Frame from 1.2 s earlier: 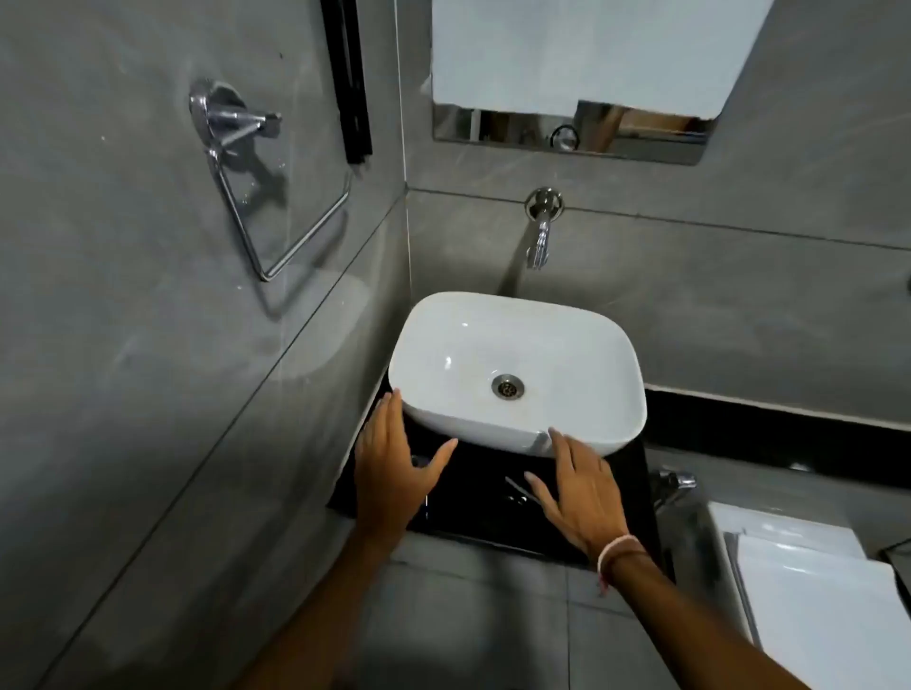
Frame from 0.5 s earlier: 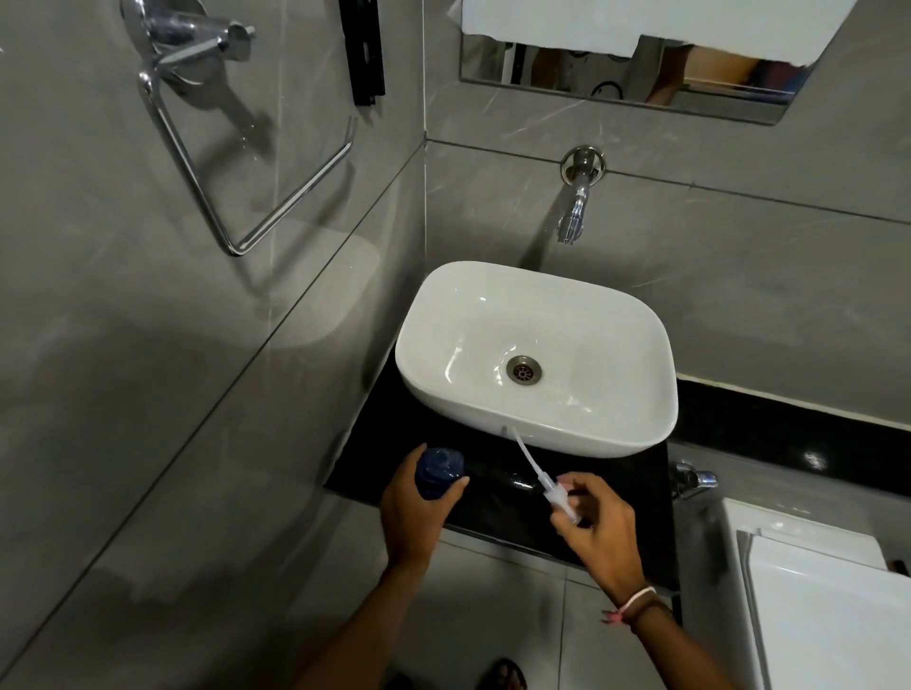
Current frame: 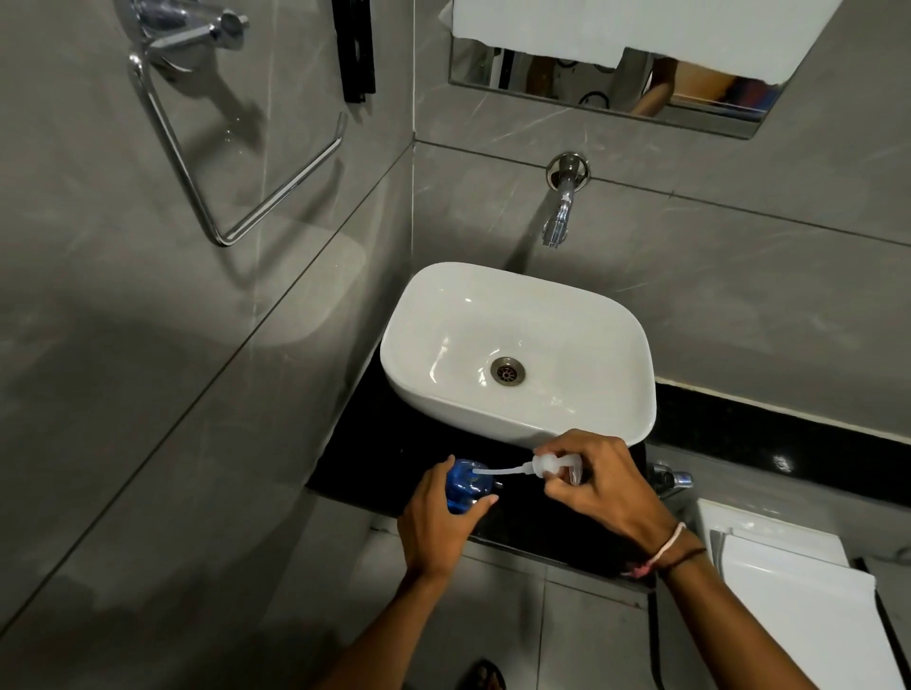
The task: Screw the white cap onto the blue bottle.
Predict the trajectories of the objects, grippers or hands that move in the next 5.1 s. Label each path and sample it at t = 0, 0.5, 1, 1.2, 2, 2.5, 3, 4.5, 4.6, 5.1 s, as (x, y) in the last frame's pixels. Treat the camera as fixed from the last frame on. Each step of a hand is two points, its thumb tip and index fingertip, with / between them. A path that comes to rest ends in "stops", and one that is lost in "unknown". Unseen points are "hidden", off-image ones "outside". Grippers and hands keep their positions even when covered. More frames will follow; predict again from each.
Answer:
white pump cap with tube: (542, 465) (480, 460) (472, 466) stops
left hand: (498, 501)/(456, 462) (484, 503)/(452, 459) (480, 501)/(455, 460) (482, 496)/(454, 462) (476, 506)/(454, 462) (475, 502)/(453, 462) (481, 499)/(454, 463) stops
right hand: (550, 481)/(536, 463) (490, 463)/(476, 455) (473, 509)/(493, 487) (475, 499)/(477, 461) (453, 481)/(468, 465) (461, 479)/(461, 456) (464, 477)/(463, 460) (467, 493)/(467, 464) (456, 496)/(476, 466) (485, 472)/(482, 472)

